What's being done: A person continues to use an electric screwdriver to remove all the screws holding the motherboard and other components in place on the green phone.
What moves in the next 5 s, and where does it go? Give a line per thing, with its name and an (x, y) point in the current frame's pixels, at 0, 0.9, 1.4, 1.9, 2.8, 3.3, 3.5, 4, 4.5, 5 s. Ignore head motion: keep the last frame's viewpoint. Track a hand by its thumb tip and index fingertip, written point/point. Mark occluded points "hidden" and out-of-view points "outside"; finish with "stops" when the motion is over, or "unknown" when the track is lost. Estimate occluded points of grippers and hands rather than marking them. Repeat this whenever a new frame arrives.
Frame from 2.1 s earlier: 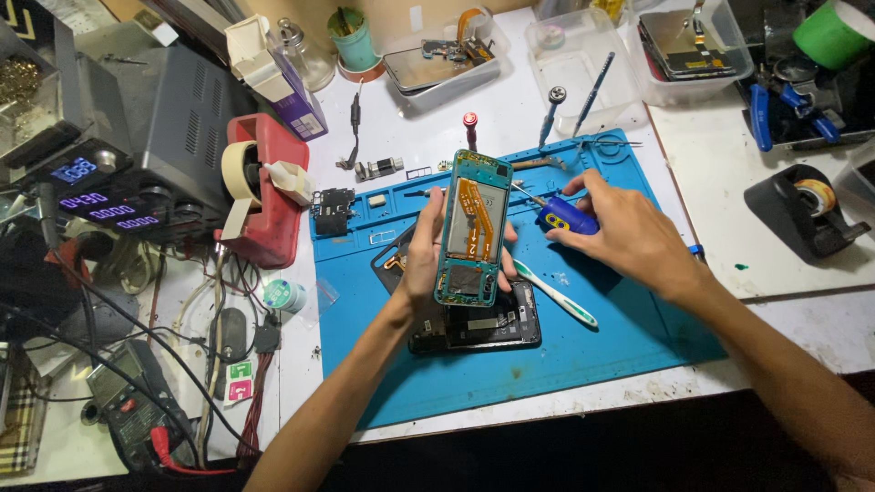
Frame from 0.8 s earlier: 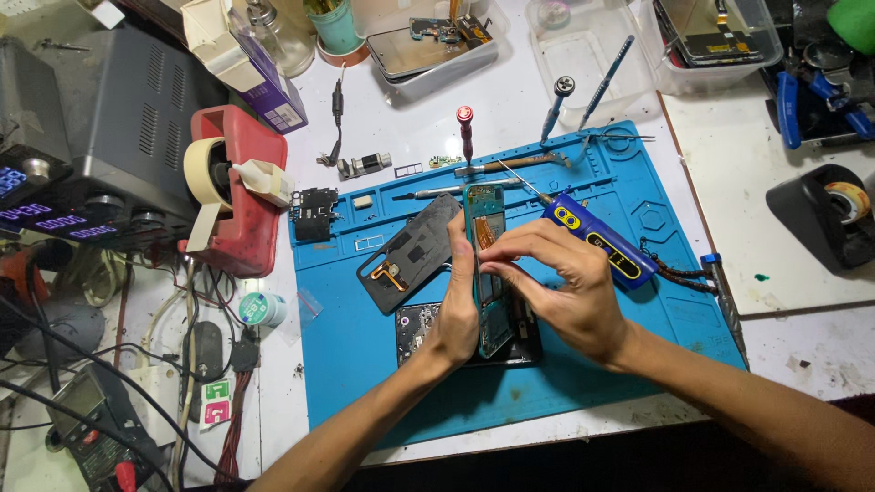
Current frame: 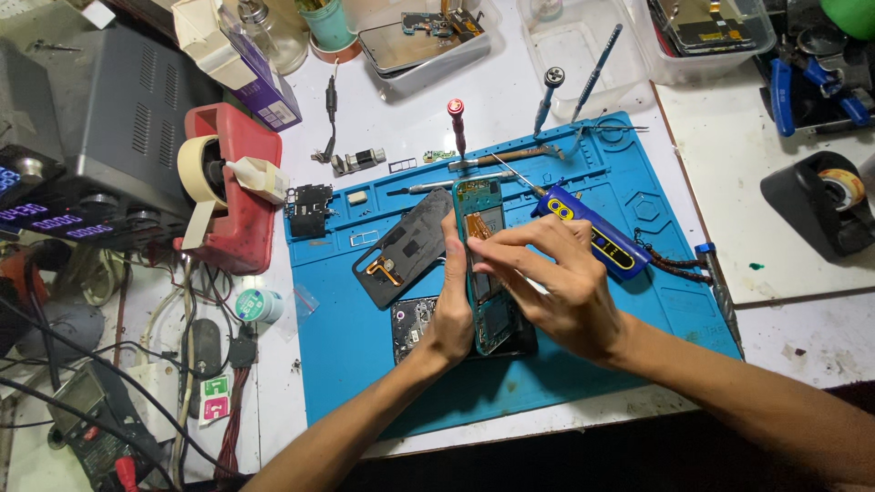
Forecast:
opened green phone: (484, 265) (489, 262) (496, 263) (491, 264) (491, 268) (491, 267) (491, 267) (492, 271) (494, 273) (503, 261)
left hand: (444, 238)/(476, 193) (470, 258)/(490, 198) (487, 256)/(496, 193) (457, 232)/(499, 195) (458, 247)/(486, 200) (473, 242)/(499, 194) (462, 236)/(492, 193) (463, 250)/(488, 197) (470, 259)/(485, 194) (492, 267)/(497, 198)
right hand: (487, 255)/(476, 252) (499, 253)/(498, 253) (504, 262)/(504, 267) (492, 264)/(504, 256) (480, 263)/(501, 282) (491, 260)/(508, 283) (491, 260)/(506, 278) (506, 267)/(528, 276) (505, 267)/(526, 266) (511, 266)/(536, 280)

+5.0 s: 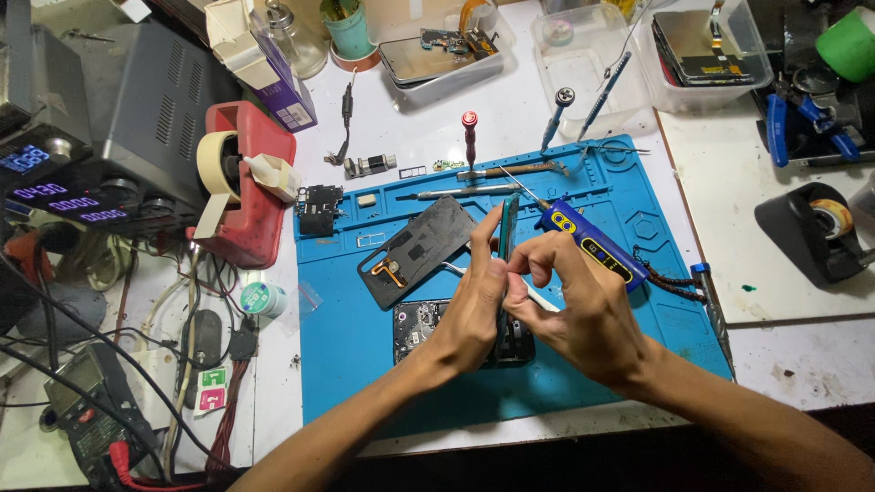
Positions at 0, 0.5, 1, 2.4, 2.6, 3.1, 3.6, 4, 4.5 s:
opened green phone: (507, 267) (480, 259) (494, 274) (495, 274) (499, 272) (489, 265) (458, 234) (469, 244) (463, 240)
left hand: (498, 271)/(504, 207) (465, 242)/(491, 203) (478, 258)/(497, 205) (477, 252)/(499, 198) (495, 263)/(503, 206) (466, 233)/(501, 211) (423, 195)/(494, 195) (436, 204)/(505, 206) (425, 199)/(498, 204)
right hand: (514, 272)/(539, 286) (506, 269)/(505, 264) (505, 261)/(499, 259) (497, 274)/(494, 272) (500, 275)/(497, 275) (484, 290)/(488, 287) (589, 169)/(588, 175) (610, 183)/(612, 193) (577, 207)/(606, 205)

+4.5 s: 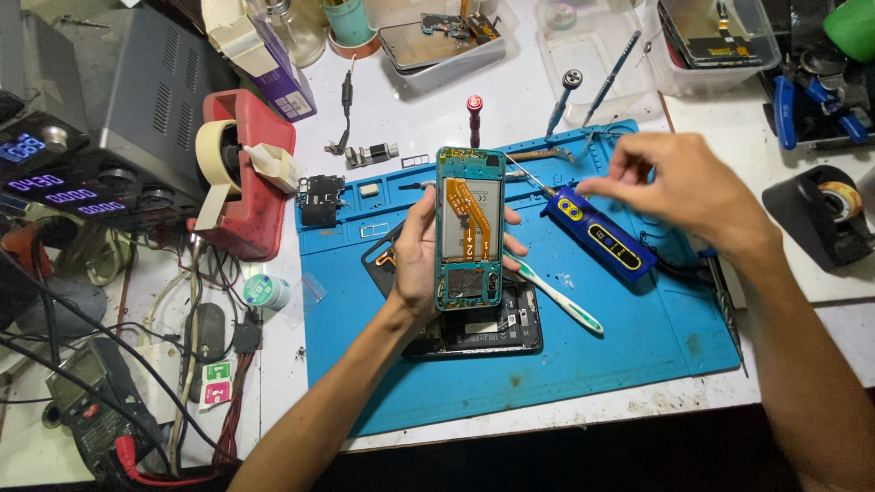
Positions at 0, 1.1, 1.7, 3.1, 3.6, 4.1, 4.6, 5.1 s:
opened green phone: (470, 228) (461, 225) (467, 228) (468, 231) (467, 232) (469, 232) (469, 233) (471, 250)
blue electric screwdriver: (602, 235) (568, 211) (569, 206) (574, 209) (572, 213) (573, 212) (576, 214) (579, 217)
left hand: (431, 187)/(506, 191) (430, 186)/(472, 148) (438, 190)/(478, 149) (442, 189)/(467, 147) (446, 192)/(468, 150) (446, 192)/(469, 148) (445, 192)/(472, 151) (441, 202)/(477, 179)
right hand: (584, 194)/(614, 191) (545, 223)/(547, 207) (547, 220)/(553, 206) (546, 235)/(553, 201) (547, 240)/(548, 198) (550, 238)/(546, 199) (552, 235)/(547, 201) (555, 250)/(550, 211)

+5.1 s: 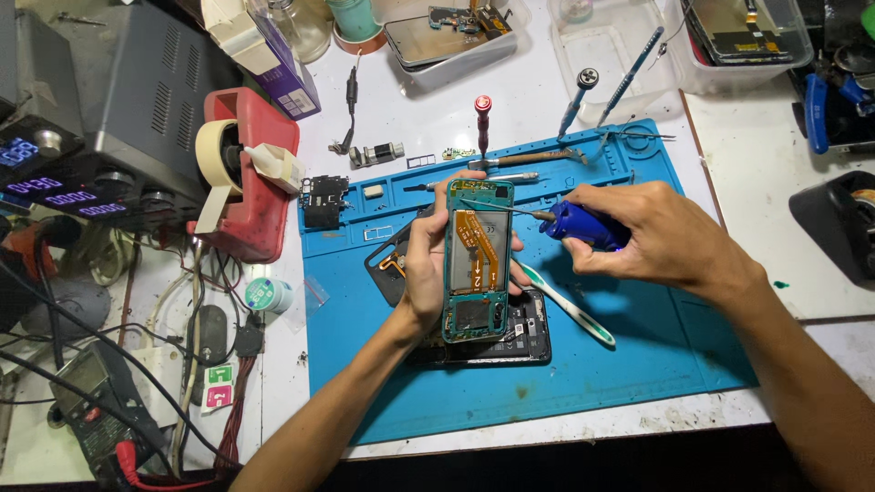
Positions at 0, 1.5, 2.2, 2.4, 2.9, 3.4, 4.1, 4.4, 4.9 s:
blue electric screwdriver: (592, 228) (587, 226) (576, 241) (581, 233) (589, 230) (588, 230) (586, 234) stops
left hand: (447, 210)/(485, 185) (430, 198)/(503, 183) (436, 198)/(498, 183) stops

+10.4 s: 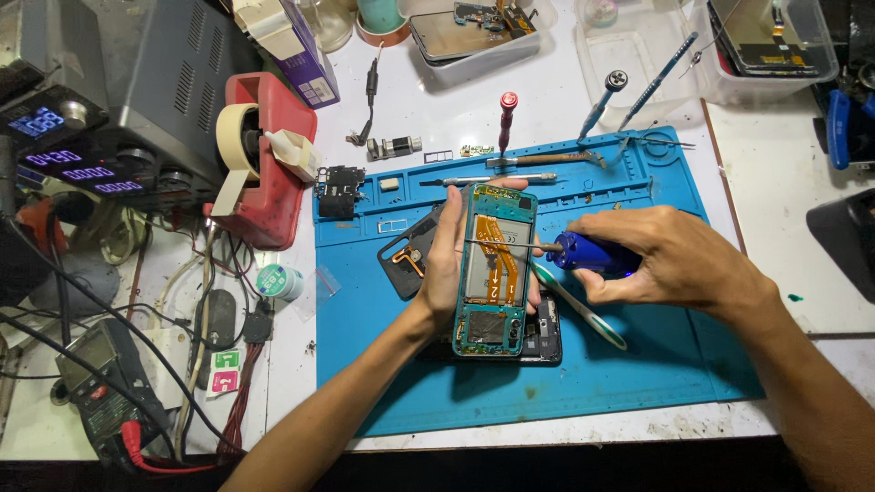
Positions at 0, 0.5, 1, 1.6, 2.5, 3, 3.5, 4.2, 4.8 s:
opened green phone: (495, 271) (496, 273) (495, 273) (495, 271) (493, 268) (490, 266) (486, 262) (541, 304) (541, 304)
blue electric screwdriver: (599, 256) (600, 257) (598, 256) (594, 263) (592, 264) (590, 259) (594, 253) (595, 295) (597, 313)
left hand: (453, 188)/(528, 187) (454, 189)/(529, 191) (452, 189)/(529, 192) (456, 190)/(527, 189) (464, 193)/(521, 182) (460, 189)/(521, 181) (448, 184)/(508, 173) (514, 226)/(515, 155) (466, 219)/(455, 219)
right hand: (579, 287)/(567, 237) (583, 286)/(572, 249) (581, 285)/(571, 242) (579, 293)/(566, 253) (576, 288)/(563, 255) (573, 289)/(560, 239) (570, 255)/(573, 255) (581, 269)/(548, 295) (559, 288)/(519, 313)

